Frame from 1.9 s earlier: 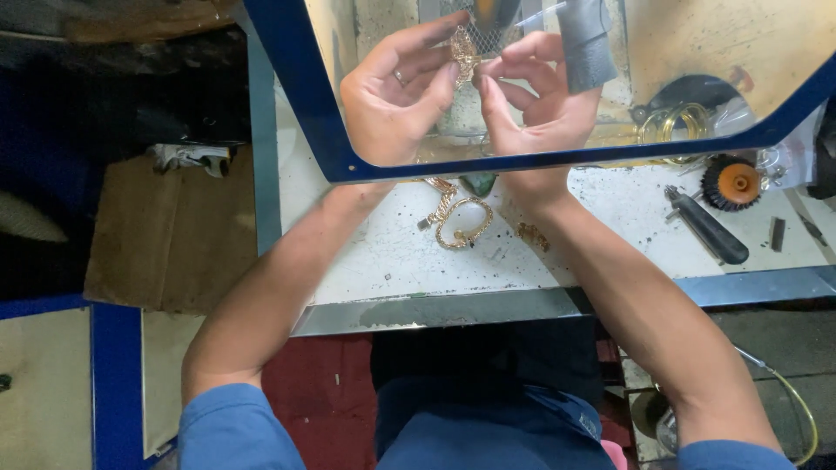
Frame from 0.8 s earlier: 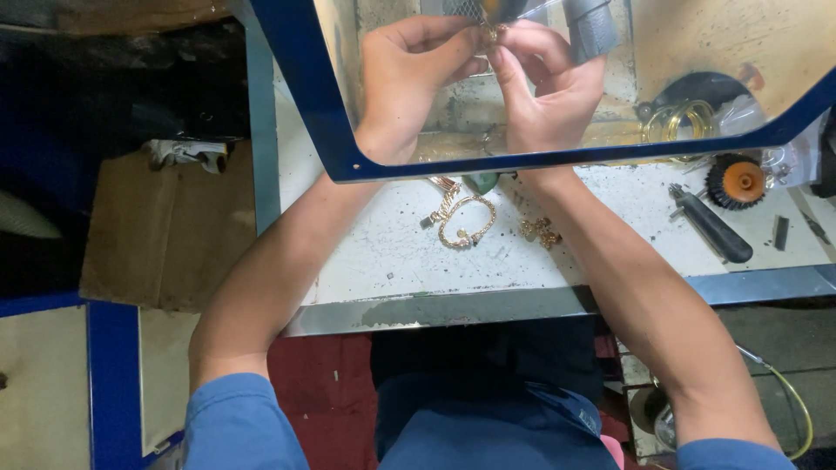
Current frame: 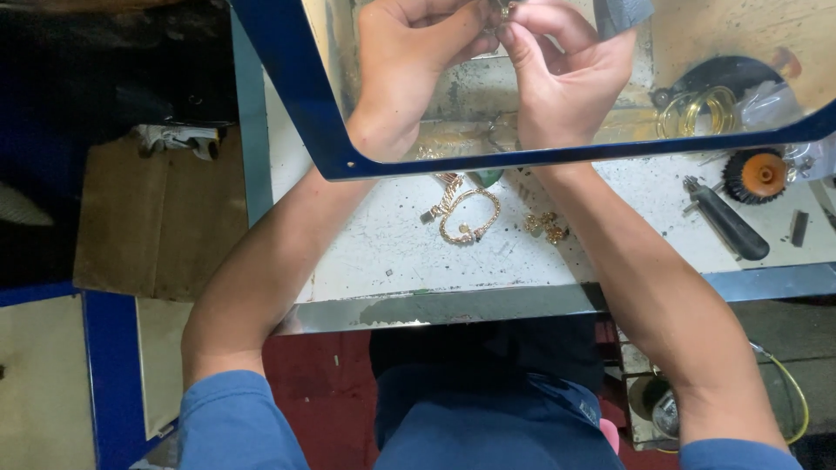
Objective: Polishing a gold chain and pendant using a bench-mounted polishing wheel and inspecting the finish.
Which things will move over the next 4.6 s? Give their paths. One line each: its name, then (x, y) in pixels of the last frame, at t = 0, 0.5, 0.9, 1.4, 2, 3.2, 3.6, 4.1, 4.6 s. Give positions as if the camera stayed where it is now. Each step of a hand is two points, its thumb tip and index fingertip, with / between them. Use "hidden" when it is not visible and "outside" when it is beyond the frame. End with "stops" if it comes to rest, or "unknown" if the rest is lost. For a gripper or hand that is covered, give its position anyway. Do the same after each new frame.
gold filigree jewelry piece: (502, 12) (491, 19) (493, 37) (504, 21) (497, 13) (501, 13) (493, 22) (494, 27) (495, 19)
left hand: (492, 3)/outside (488, 1)/outside (474, 52)/(476, 28) (489, 35)/(494, 24) (484, 23)/(489, 10) (482, 17)/(487, 7) (478, 35)/(473, 2) (482, 40)/(463, 0) (482, 31)/outside
right hand: (504, 18)/(555, 26) (496, 15)/(569, 10) (494, 55)/(500, 54) (514, 30)/(529, 36) (502, 8)/outside (498, 17)/outside (495, 30)/(568, 6) (498, 32)/(571, 10) (495, 25)/outside

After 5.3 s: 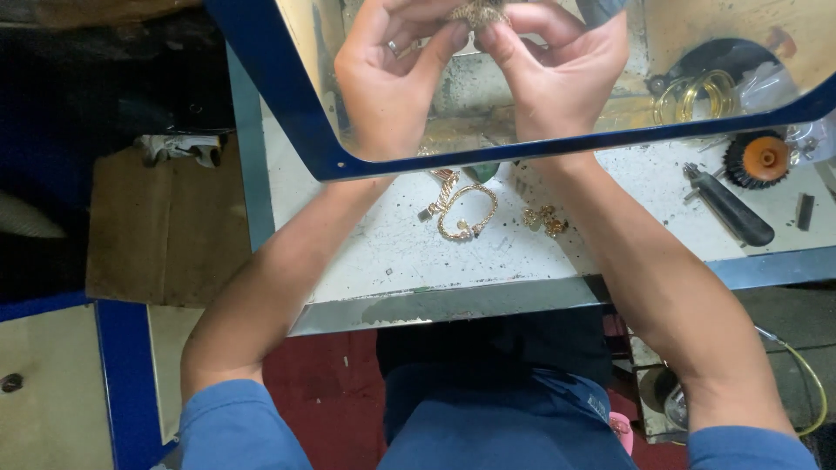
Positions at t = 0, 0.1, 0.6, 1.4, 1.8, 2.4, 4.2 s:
gold filigree jewelry piece: (475, 14) (476, 33) (482, 42) (475, 36) (465, 51) (473, 29) (464, 34)
left hand: (467, 30)/outside (463, 50)/(442, 0) (465, 61)/(462, 23) (465, 32)/outside (447, 32)/(464, 32) (461, 42)/(462, 13) (461, 29)/outside
right hand: (481, 21)/outside (478, 42)/(526, 22) (479, 59)/(490, 55) (500, 25)/outside (470, 57)/outside (472, 49)/outside (479, 27)/outside

